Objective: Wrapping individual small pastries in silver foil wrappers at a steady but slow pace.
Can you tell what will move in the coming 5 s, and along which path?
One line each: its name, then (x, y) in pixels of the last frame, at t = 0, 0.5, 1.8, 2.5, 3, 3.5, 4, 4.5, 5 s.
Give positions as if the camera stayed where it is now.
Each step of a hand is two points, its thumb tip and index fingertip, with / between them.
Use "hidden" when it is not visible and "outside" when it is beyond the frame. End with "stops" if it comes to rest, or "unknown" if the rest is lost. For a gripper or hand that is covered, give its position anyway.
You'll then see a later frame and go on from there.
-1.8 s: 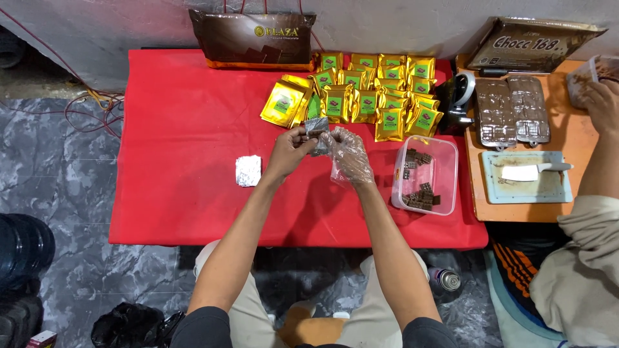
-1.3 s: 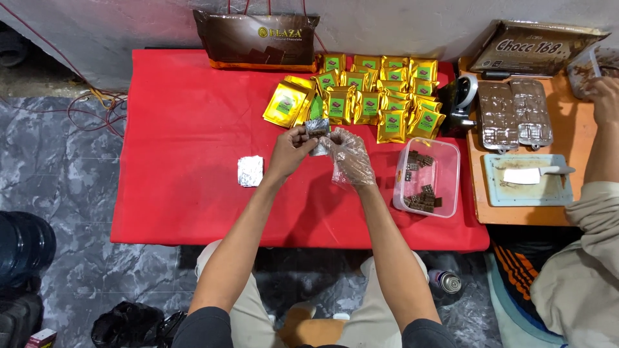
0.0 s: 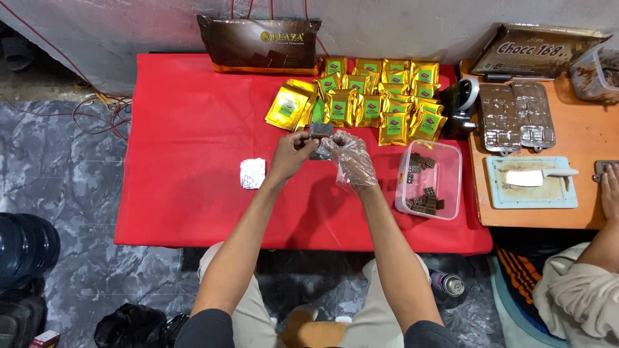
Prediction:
left hand: (317, 142)/(318, 140) (315, 139)/(315, 138) (314, 136)/(310, 132) (310, 141)/(308, 139) (311, 139)/(307, 142) (313, 140)/(306, 143) (312, 141)/(306, 142) (313, 140)/(311, 137) (312, 137)/(313, 126)

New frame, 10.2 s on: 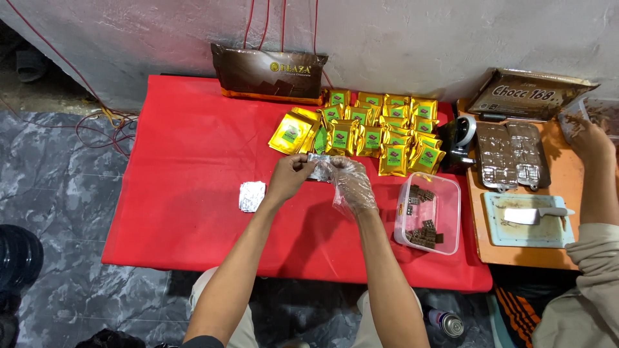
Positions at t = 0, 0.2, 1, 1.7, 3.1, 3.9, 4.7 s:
left hand: (314, 165)/(315, 166) (316, 166)/(314, 168) (317, 167)/(316, 169) (315, 159)/(313, 153) (318, 164)/(309, 173) (312, 162)/(308, 169) (317, 170)/(318, 172)

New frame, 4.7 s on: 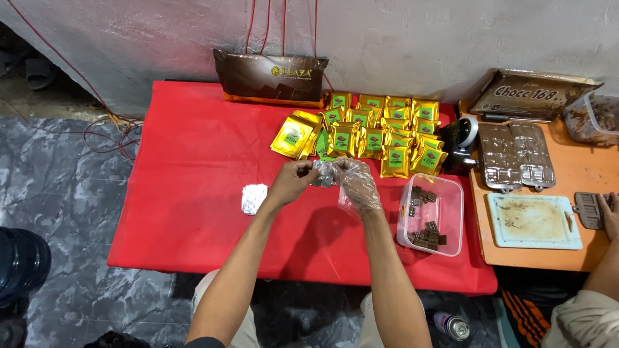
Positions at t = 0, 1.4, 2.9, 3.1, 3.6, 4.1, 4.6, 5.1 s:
left hand: (317, 172)/(319, 173) (315, 167)/(313, 166) (316, 159)/(315, 155) (314, 160)/(312, 157) (308, 163)/(309, 163) (309, 168)/(311, 167) stops

